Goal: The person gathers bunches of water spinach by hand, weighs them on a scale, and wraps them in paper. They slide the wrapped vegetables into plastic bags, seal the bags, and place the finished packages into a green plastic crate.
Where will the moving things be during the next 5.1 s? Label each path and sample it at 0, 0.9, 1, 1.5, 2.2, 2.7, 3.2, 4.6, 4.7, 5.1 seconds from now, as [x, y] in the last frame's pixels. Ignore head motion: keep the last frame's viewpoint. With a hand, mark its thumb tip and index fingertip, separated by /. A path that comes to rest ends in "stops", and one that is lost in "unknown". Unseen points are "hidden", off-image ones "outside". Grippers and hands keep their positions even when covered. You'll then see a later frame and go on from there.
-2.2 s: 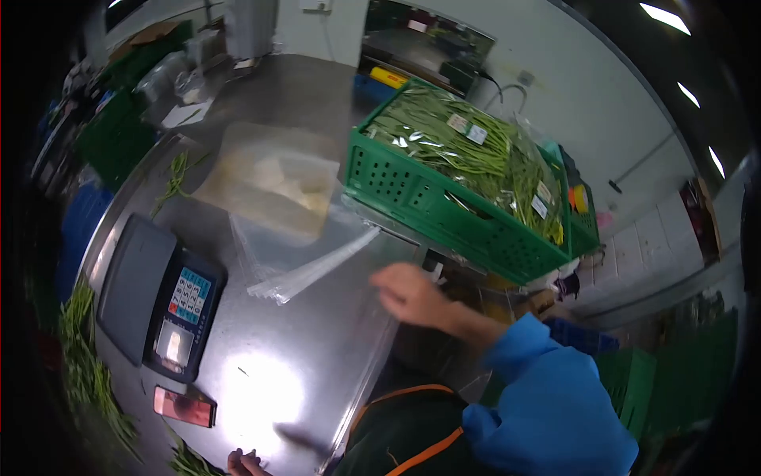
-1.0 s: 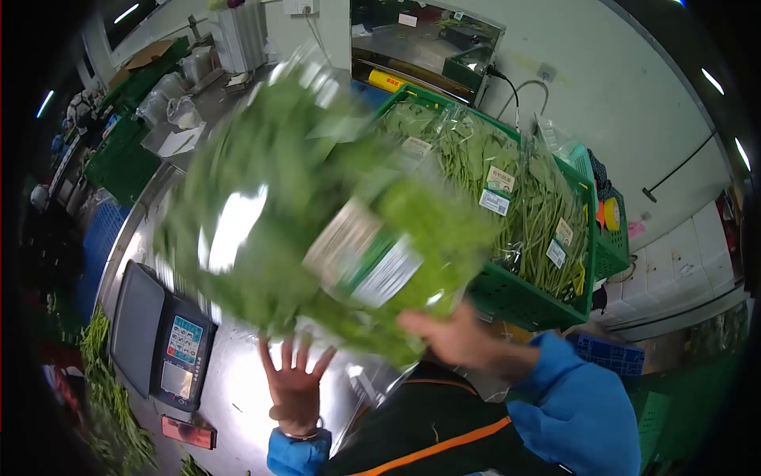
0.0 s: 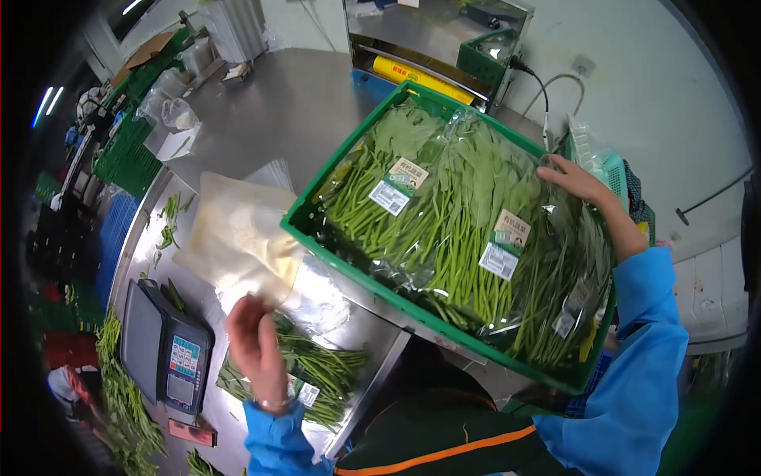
labeled plastic bag of water spinach: [383, 184] [383, 184] [383, 184] [383, 184] [389, 166] [394, 140] [411, 137] [412, 177] [415, 184] [392, 164]
labeled plastic bag of water spinach: [478, 226] [573, 236] [535, 226] [492, 224] [492, 224] [492, 224] hidden [493, 239] [491, 232] [492, 229]
labeled plastic bag of water spinach: [568, 274] [644, 255] [599, 287] [573, 275] hidden hidden hidden [570, 211] [570, 211] [567, 309]
left hand: [270, 323]/[244, 295] [569, 305]/[590, 273] [511, 232]/[523, 207] [436, 243]/[452, 216] [424, 201]/[407, 165] [430, 138]/[432, 120] [431, 149]/[424, 126] [439, 168]/[434, 134] [439, 167]/[434, 134] [437, 217]/[427, 168]
right hand: [542, 170]/[550, 156] [668, 180]/[656, 172] [638, 151]/[628, 149] [565, 159]/[561, 137] [416, 113]/[434, 117] [427, 104]/[425, 112] [408, 131]/[407, 133] [494, 167]/[495, 158] [503, 164]/[502, 154] [567, 222]/[570, 202]

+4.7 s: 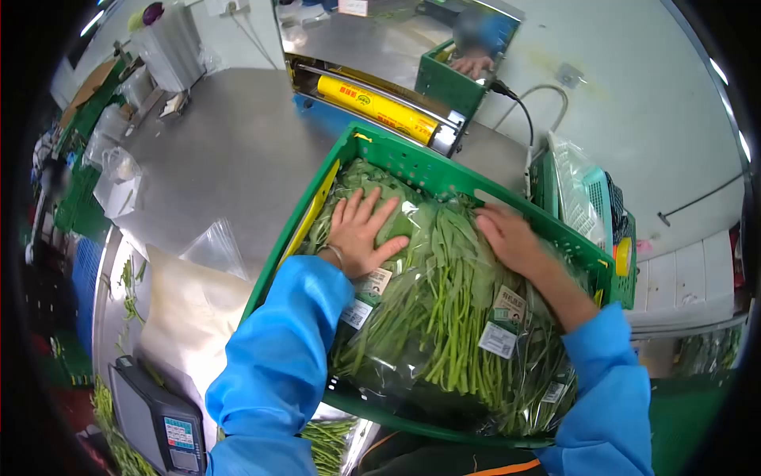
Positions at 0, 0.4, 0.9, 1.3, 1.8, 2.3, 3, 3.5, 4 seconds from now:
labeled plastic bag of water spinach: [326, 443] [326, 443] [326, 443] [271, 437] [314, 402] [404, 306] [436, 286] [434, 297] [367, 356]
labeled plastic bag of water spinach: [375, 262] [344, 246] [343, 262] [343, 262] [343, 262] [343, 262] [343, 262] hidden hidden
labeled plastic bag of water spinach: [547, 369] [549, 362] [531, 381] [552, 360] [552, 360] [552, 360] [552, 360] [552, 360] hidden
left hand: [402, 246]/[393, 201] [404, 316]/[387, 257] outside outside/[266, 468] outside [366, 382]/[333, 291] [440, 279]/[431, 221] [409, 272]/[393, 210] [358, 443]/[356, 429]
right hand: [481, 230]/[478, 211] [552, 277]/[555, 253] [550, 369]/[534, 345] [292, 440]/[297, 407] outside/[477, 417] [455, 422]/[436, 367] [536, 269]/[532, 248] [550, 273]/[542, 248] [503, 431]/[494, 435]

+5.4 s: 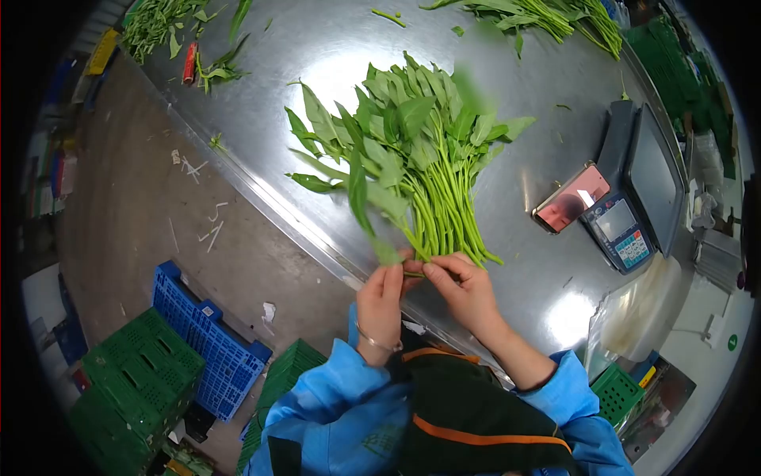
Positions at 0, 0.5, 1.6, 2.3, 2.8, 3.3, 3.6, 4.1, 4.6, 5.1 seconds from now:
bunch of water spinach: [416, 155] [416, 155] [411, 174] [425, 179] [423, 169] [428, 165] [424, 161] [431, 162] [436, 177] [437, 189]
left hand: [398, 267]/[414, 261] [410, 246]/[424, 237] [437, 237]/[445, 220] [468, 221]/[484, 212] [481, 219]/[482, 215] [483, 205]/[488, 198] [482, 207]/[482, 203] [482, 214]/[486, 194] [490, 267]/[489, 233] [485, 284]/[493, 248]
right hand: [425, 275]/[426, 265] [408, 267]/[400, 262] [480, 241]/[471, 211] [495, 267]/[502, 208] [482, 269]/[487, 259] [481, 314]/[487, 297] [484, 307]/[491, 298] [542, 289]/[567, 258] [524, 277]/[506, 243] [511, 267]/[511, 231]

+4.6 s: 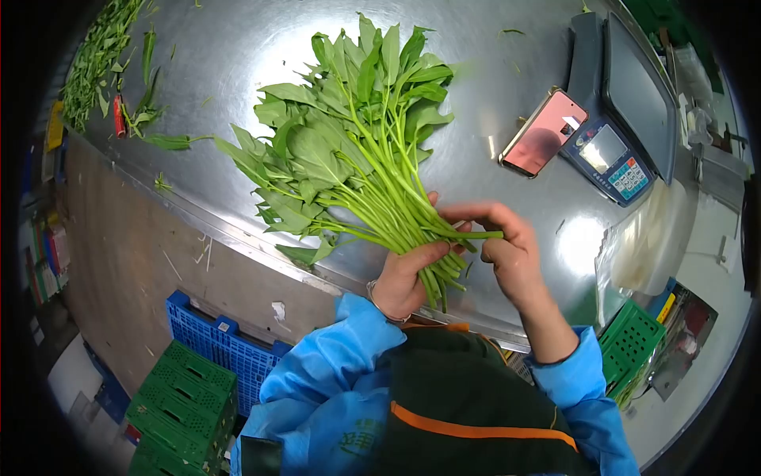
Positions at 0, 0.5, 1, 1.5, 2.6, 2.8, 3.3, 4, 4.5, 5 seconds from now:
bunch of water spinach: [357, 155] [362, 168] [343, 175] [346, 172] [366, 166] [374, 172] [389, 174] outside [533, 296] outside
left hand: [442, 245]/[439, 201] [437, 268]/[445, 220] [417, 257]/[432, 225] [435, 250]/[438, 224] [415, 221]/[448, 216] [408, 211]/[452, 205] [438, 231]/[450, 210] outside/[217, 207] [446, 463]/[472, 417] unknown
right hand: [484, 252]/[451, 215] [462, 246]/[450, 203] [433, 247]/[421, 238] [404, 235]/[408, 225] [452, 364]/[442, 356] [509, 309]/[503, 295] [540, 255]/[539, 226] [502, 309]/[500, 295] [479, 332]/[478, 316] [508, 360]/[510, 349]

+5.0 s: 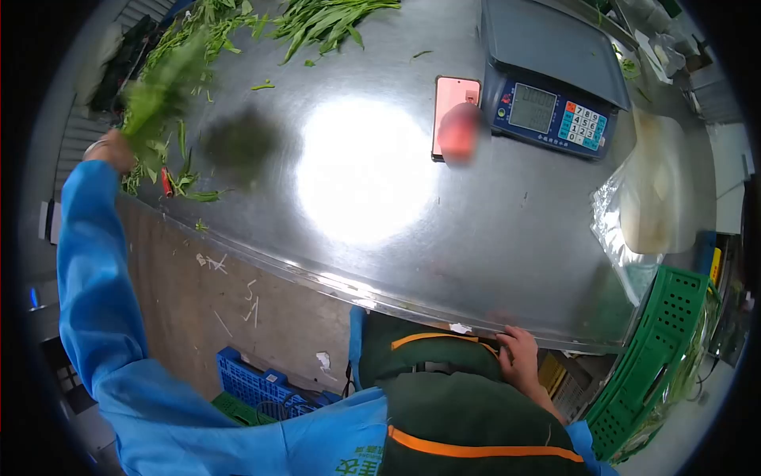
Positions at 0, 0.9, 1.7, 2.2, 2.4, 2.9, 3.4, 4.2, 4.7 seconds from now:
bunch of water spinach: [164, 93] [289, 168] [300, 181] [302, 181] [302, 177] [308, 179] [302, 175] [290, 180] [288, 177]
left hand: [115, 165]/[116, 162] [351, 195]/[360, 180] [319, 239]/[331, 228] [366, 290]/[347, 267] [324, 255]/[311, 254] [348, 231]/[338, 223] [332, 219]/[342, 213] [302, 189]/[319, 189] [312, 195]/[327, 190]
right hand: [503, 351]/[501, 336] [377, 166]/[380, 160] [332, 212]/[347, 189] [340, 226]/[346, 203] [341, 227]/[347, 204] [339, 217]/[347, 200] [343, 202]/[346, 190] [359, 232]/[358, 227] [429, 233]/[432, 219]

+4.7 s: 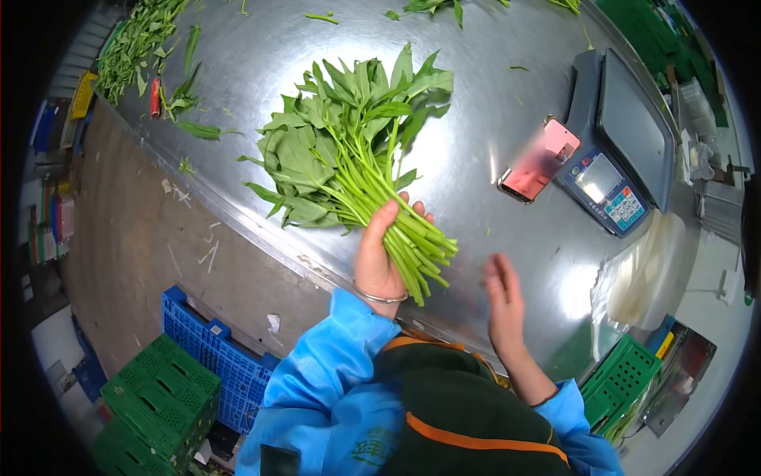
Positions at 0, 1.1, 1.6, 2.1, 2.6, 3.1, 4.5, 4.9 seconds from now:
bunch of water spinach: [357, 161] [360, 166] [365, 159] [226, 113] [471, 293] outside [283, 38] [265, 36]
left hand: [389, 201]/[404, 197] [398, 229]/[412, 211] [382, 212]/[410, 224] [274, 212]/[280, 188] [352, 339]/[374, 303] outside [313, 68]/[321, 72] [300, 58]/[304, 63]
right hand: [492, 278]/[495, 261] [391, 205]/[394, 194] [392, 340]/[387, 324] [493, 234]/[517, 214] [448, 344]/[444, 332] [671, 108]/[667, 89] outside unknown

